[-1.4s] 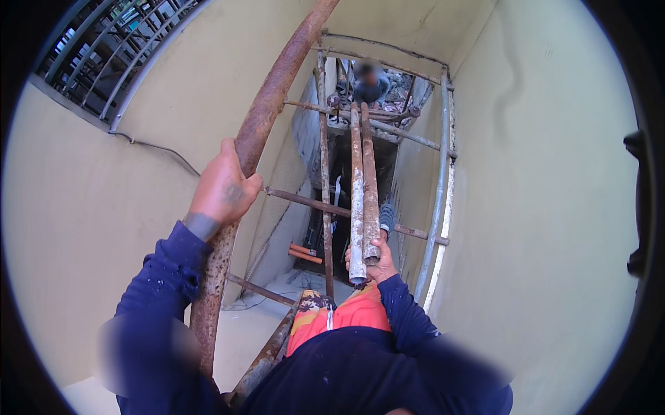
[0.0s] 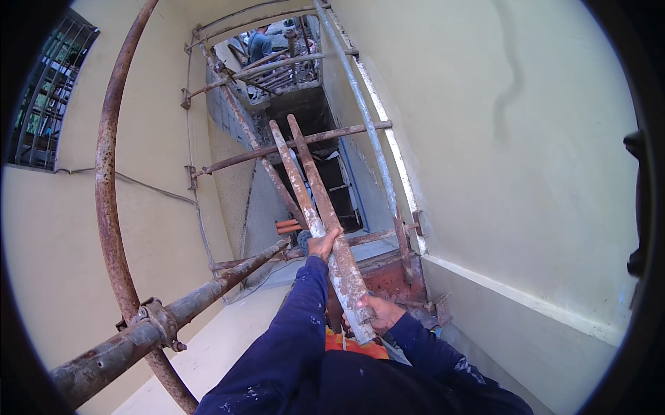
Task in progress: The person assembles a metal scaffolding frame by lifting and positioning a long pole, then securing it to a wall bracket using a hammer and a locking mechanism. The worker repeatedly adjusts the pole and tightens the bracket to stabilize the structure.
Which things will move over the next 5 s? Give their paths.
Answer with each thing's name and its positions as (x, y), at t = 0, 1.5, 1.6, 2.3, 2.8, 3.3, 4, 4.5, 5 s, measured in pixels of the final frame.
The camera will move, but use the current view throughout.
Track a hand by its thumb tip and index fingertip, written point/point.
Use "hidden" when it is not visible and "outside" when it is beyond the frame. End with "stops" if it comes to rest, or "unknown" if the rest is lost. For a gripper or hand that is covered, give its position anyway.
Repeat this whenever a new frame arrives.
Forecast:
rusty brown steel pipe: (325, 207) (443, 364) (446, 371) (445, 402) (450, 406) (438, 377) (438, 317) (434, 309) (433, 292)
orange rusty pipe with white paint patches: (310, 213) (465, 363) (468, 369) (456, 402) (462, 405) (501, 412) (505, 397) (492, 394) (503, 387)
left hand: (338, 229)/(327, 235) (425, 317)/(437, 317) (429, 327)/(442, 325) (436, 387)/(443, 392) (443, 385)/(444, 390) (443, 352)/(446, 360) (442, 323)/(441, 328) (427, 308)/(433, 313) (424, 304)/(430, 307)
right hand: (360, 302)/(344, 304) outside outside unknown

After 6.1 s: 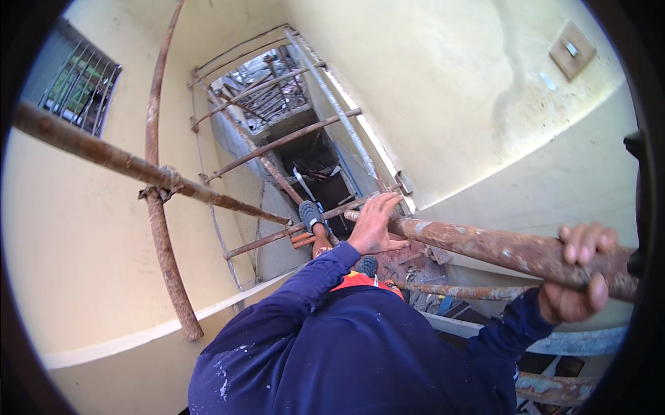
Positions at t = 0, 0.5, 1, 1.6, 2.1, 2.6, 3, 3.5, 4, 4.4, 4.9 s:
rusty brown steel pipe: (426, 231) (370, 203) (321, 264) (256, 244) (310, 203) (347, 193) (340, 185) (305, 157) (326, 212) (336, 218) (353, 229)
rusty U-head screw jack: (430, 249) (430, 249) (430, 249) (430, 249) (430, 249) (430, 249) (430, 249) (430, 249) (430, 249) (430, 249) (415, 259)
left hand: (402, 235)/(398, 200) (376, 217)/(379, 195) (325, 273)/(322, 252) (233, 264)/(234, 243) (214, 262)/(210, 247) (266, 265)/(268, 255) (298, 244)/(296, 238) (326, 186)/(321, 170) (325, 201)/(318, 191) (324, 205)/(317, 198) (334, 222)/(326, 215)

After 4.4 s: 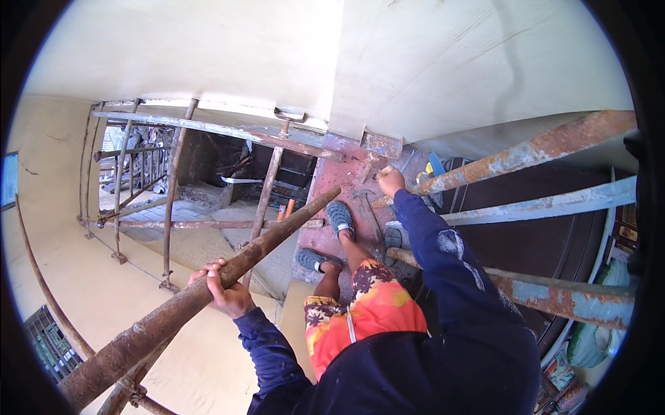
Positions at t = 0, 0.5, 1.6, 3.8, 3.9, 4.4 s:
rusty brown steel pipe: (237, 266) (273, 239) (103, 274) (359, 212) (348, 207) (314, 210)
rusty U-head screw jack: (376, 153) (377, 164) (481, 207) hidden hidden hidden
left hand: (212, 272)/(201, 272) (242, 267)/(230, 266) (49, 317)/(56, 277) (260, 279)/(267, 264) (255, 287)/(261, 272) (253, 331)/(256, 316)
right hand: (375, 177)/(379, 175) (362, 175)/(372, 167) (442, 181)/(439, 210) unknown

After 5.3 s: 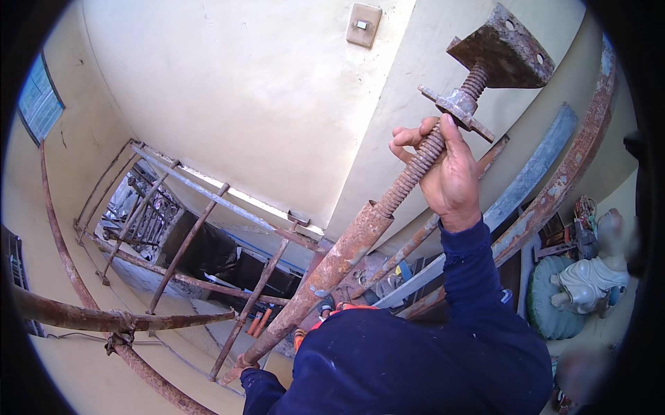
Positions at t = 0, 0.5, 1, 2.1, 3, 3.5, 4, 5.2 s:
rusty brown steel pipe: (310, 293) (295, 273) (287, 274) (258, 262) (246, 279) (259, 276) (327, 265) (357, 250)
rusty U-head screw jack: (459, 106) (395, 121) (378, 114) (320, 97) (325, 108) (325, 69) hidden (395, 142)
left hand: (222, 370)/(233, 358) (227, 361)/(231, 352) (225, 369)/(230, 358) (216, 374)/(219, 362) (199, 380)/(207, 371) (226, 365)/(230, 355) (300, 281)/(307, 280) (397, 210)/(366, 154)
right hand: (450, 111)/(424, 124) (376, 149)/(345, 149) (358, 168)/(321, 149) (324, 107)/(296, 115) (319, 113)/(308, 122) (310, 85)/(307, 89) (470, 52)/(433, 52) (382, 179)/(369, 153)

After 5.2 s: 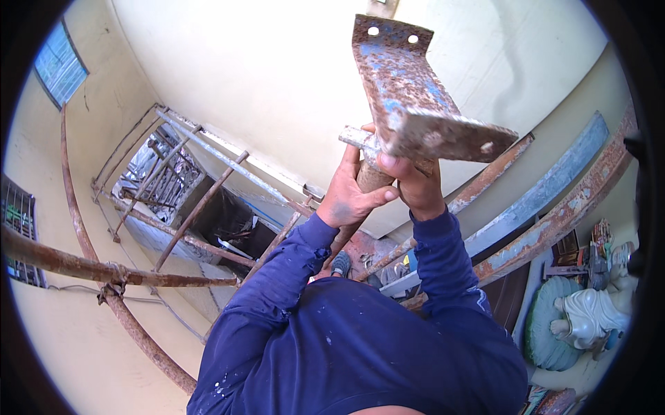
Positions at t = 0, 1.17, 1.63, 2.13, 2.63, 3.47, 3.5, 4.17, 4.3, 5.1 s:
rusty brown steel pipe: (348, 230) (387, 248) (409, 244) (366, 252) (320, 257) (338, 225) (345, 223) (374, 229) (380, 257) (402, 236)
rusty U-head screw jack: (405, 119) (435, 147) (445, 135) (448, 139) (493, 115) (407, 108) (404, 107) (371, 102) (373, 109) (398, 136)
left hand: (397, 193)/(376, 130) (443, 225)/(482, 206) (446, 221)/(485, 184) (451, 224)/(489, 187) (504, 260)/(508, 236) (432, 186)/(452, 154) (417, 182)/(444, 145) (380, 177)/(404, 141) (401, 207)/(410, 140) (415, 261)/(432, 183)
right hand: (385, 157)/(375, 129) (384, 181)/(394, 155) (408, 191)/(420, 145) (377, 204)/(430, 152) (440, 204)/(445, 171) (435, 155)/(377, 128) (431, 144)/(369, 122) (378, 179)/(369, 121) (328, 173)/(349, 127) (413, 160)/(359, 152)

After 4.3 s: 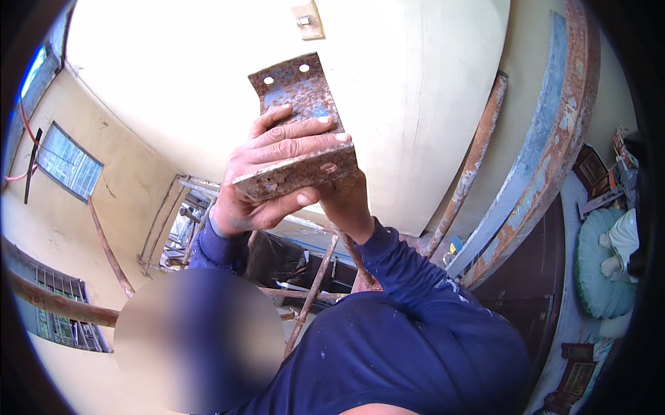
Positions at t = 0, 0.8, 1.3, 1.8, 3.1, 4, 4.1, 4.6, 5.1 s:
rusty brown steel pipe: (355, 254) (368, 230) (373, 234) (378, 239) (342, 233) (263, 279) (303, 259) (265, 289) (276, 289)
rusty U-head screw jack: (301, 133) (331, 145) (321, 128) (331, 142) (296, 133) (221, 106) (196, 87) (271, 69) (307, 102)
left hand: (326, 207)/(332, 146) (353, 249)/(365, 173) (352, 185)/(354, 139) (351, 216)/(364, 157) (312, 192)/(328, 145) (355, 270)/(329, 246) (350, 268)/(333, 252) (290, 301)/(277, 295) (281, 302)/(273, 297)
right hand: (299, 196)/(305, 151) (364, 157)/(325, 168) (303, 172)/(330, 135) (354, 224)/(363, 137) (302, 187)/(303, 146) (250, 136)/(228, 145) (220, 91)/(197, 112) (274, 83)/(266, 97) (302, 111)/(301, 123)

